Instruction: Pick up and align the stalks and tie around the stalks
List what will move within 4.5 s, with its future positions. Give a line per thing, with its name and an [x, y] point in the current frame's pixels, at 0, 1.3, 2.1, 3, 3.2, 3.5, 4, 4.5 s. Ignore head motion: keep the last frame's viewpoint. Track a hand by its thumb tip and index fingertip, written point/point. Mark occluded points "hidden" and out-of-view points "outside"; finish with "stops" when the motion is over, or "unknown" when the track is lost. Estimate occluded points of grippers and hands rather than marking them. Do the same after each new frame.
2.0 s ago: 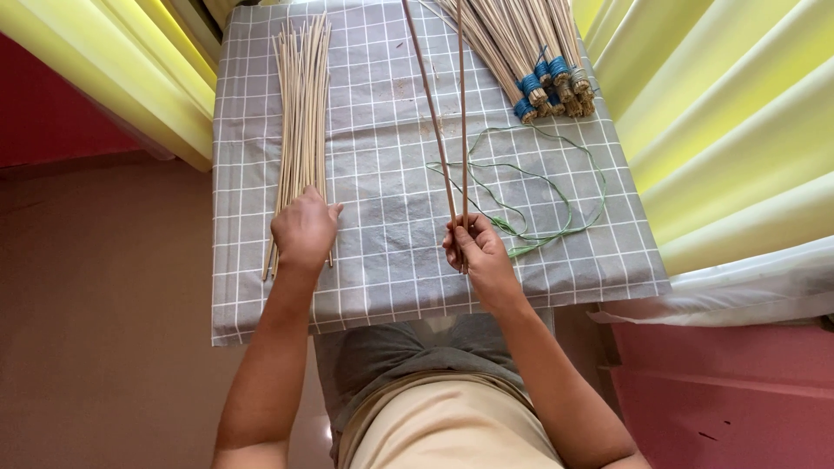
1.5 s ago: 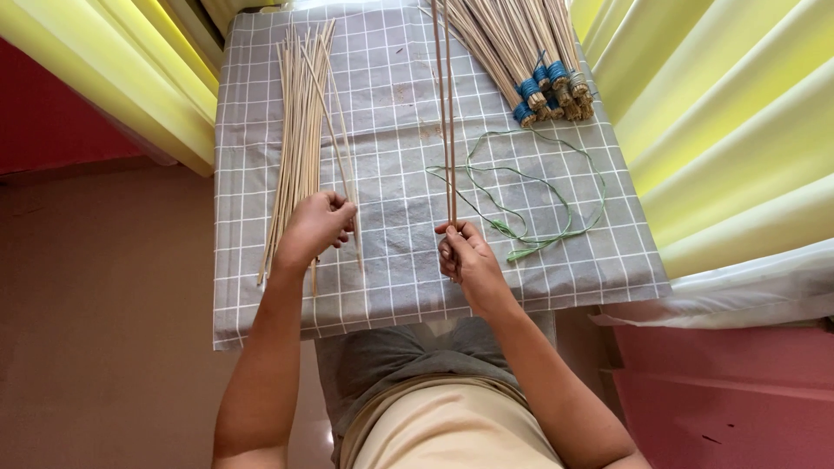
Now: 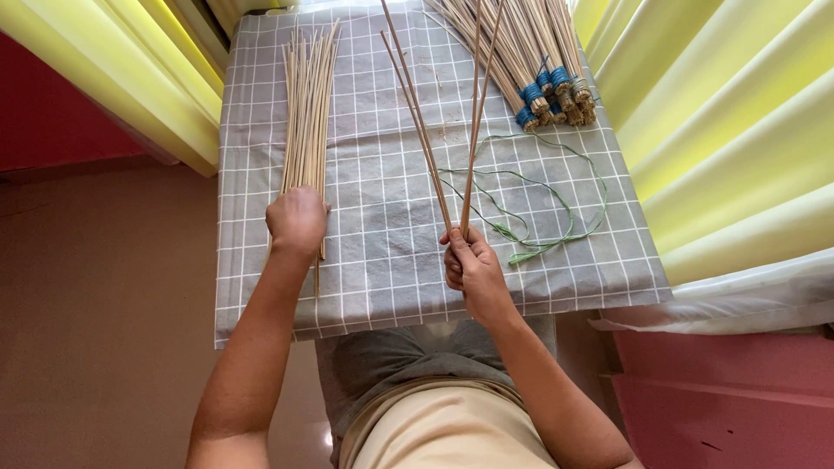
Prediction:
left hand: [323, 206]/[309, 210] [336, 197]/[319, 204] [412, 227]/[414, 228] [314, 204]/[306, 211] [317, 197]/[314, 204] [381, 201]/[383, 203] [336, 198]/[317, 202] [341, 201]/[335, 203]
right hand: [455, 228]/[446, 241] [447, 232]/[442, 240] [437, 218]/[420, 222] [447, 228]/[439, 239] [448, 227]/[439, 239] [435, 225]/[421, 235] [433, 237]/[425, 254] [444, 231]/[432, 242]

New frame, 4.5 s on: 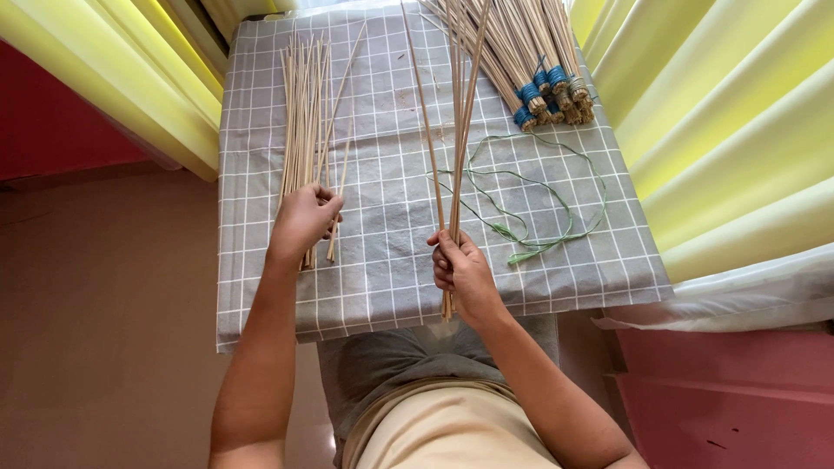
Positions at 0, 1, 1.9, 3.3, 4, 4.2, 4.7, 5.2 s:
bunch of thin tan stalks: [459, 156] [464, 156] [450, 155] [468, 155] [459, 159] [449, 153] [311, 149] [347, 153]
left hand: [342, 203]/[335, 205] [316, 187]/[306, 192] [347, 199]/[333, 207] [320, 206]/[307, 211] [438, 244]/[434, 245] [417, 202]/[419, 195] [307, 126]/[335, 163] [375, 150]/[389, 205]
right hand: [444, 230]/[433, 242] [450, 225]/[443, 240] [441, 234]/[437, 242] [450, 224]/[445, 230] [443, 219]/[437, 226] [439, 222]/[433, 231] [481, 230]/[446, 234] [432, 253]/[427, 238]

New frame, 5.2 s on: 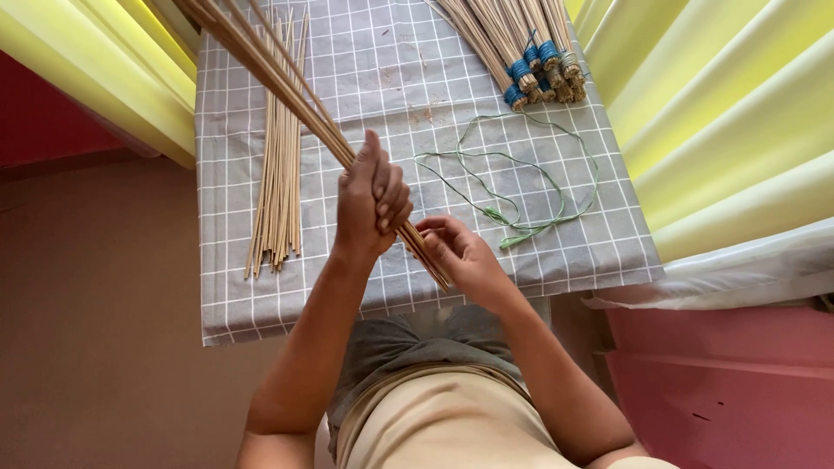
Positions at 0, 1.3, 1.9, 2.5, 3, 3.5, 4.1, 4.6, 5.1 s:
bunch of thin tan stalks: [332, 137] [422, 137] [457, 139] [469, 140] [462, 140] [466, 143] [462, 138] [462, 137] [467, 141]
left hand: [361, 133]/[377, 192] [305, 193]/[290, 202] [425, 227]/[427, 230] [293, 190]/[269, 192] [291, 193]/[285, 199] [300, 180]/[298, 181] [416, 223]/[412, 219] [370, 200]/[370, 211] [287, 200]/[286, 212]
right hand: [424, 241]/[419, 225] [430, 251]/[445, 269] [427, 209]/[418, 216] [447, 218]/[441, 233] [445, 219]/[437, 234] [447, 214]/[437, 232] [418, 202]/[417, 209] [432, 206]/[427, 216] [441, 214]/[435, 229]

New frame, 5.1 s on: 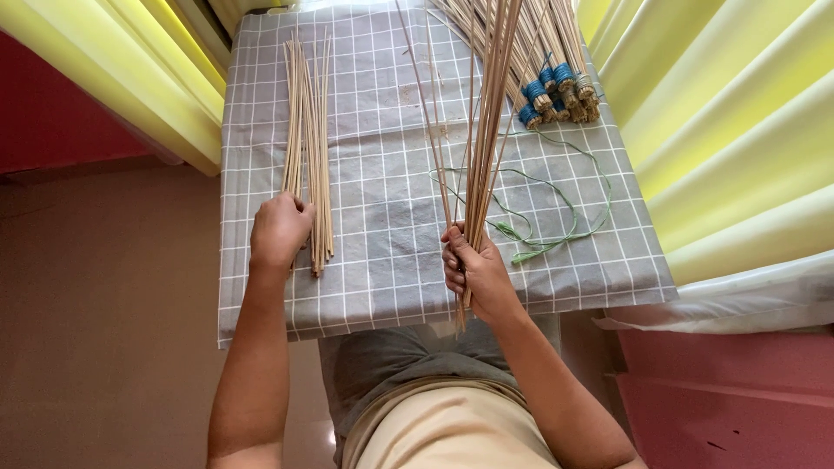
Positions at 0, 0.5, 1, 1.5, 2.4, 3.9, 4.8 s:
bunch of thin tan stalks: [480, 156] [465, 152] [457, 157] [479, 155] [460, 156] [489, 149] [468, 155]
left hand: [304, 208]/[302, 219] [415, 250]/[415, 256] [391, 239]/[387, 245] [321, 225]/[309, 231] [433, 268]/[423, 271] [437, 253]/[432, 252] [322, 206]/[308, 210]
right hand: [453, 225]/[446, 239] [440, 218]/[423, 220] [435, 226]/[430, 241] [451, 225]/[446, 241] [437, 227]/[431, 237] [460, 212]/[442, 208] [447, 227]/[445, 238]

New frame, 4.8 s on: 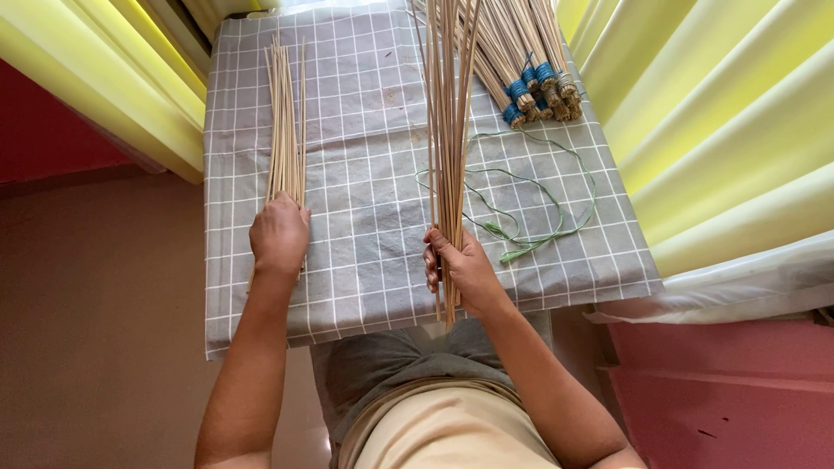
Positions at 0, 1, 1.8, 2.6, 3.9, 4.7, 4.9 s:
pile of loose tan stalks: [287, 163] [312, 160] stops
left hand: [306, 211]/[292, 215] [318, 184]/[300, 184] [310, 164]/[306, 165] [291, 196]/[277, 199] [336, 194]/[334, 200] [315, 190]/[317, 194] [386, 216]/[391, 213]

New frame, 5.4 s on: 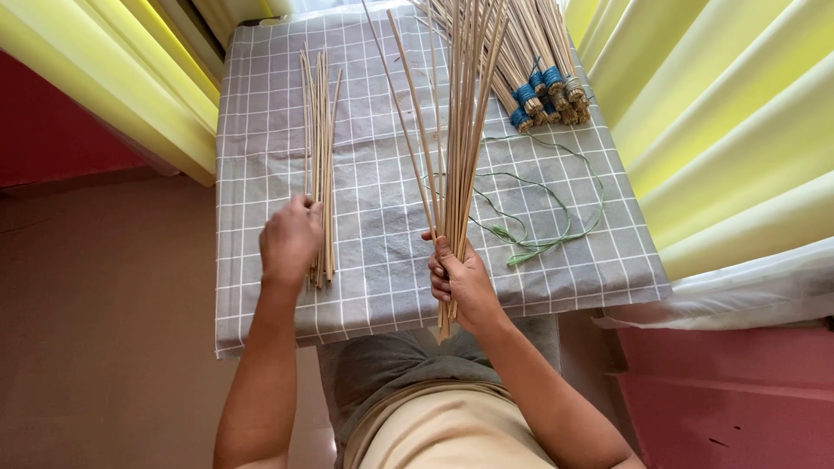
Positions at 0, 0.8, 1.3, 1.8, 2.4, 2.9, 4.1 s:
bunch of thin tan stalks: [459, 163] [435, 160] [369, 148] [376, 135] [382, 149] [379, 149] [391, 150]
left hand: [317, 209]/[314, 218] [414, 216]/[415, 215] [383, 129]/[385, 95] [416, 112]/[405, 152] [416, 136]/[404, 170] [413, 135]/[399, 167] [424, 142]/[403, 178]
right hand: [441, 234]/[426, 237] [418, 232]/[415, 244] [394, 237]/[398, 239] [396, 225]/[395, 207] [404, 230]/[406, 221] [401, 228]/[402, 216] [402, 224]/[399, 218]

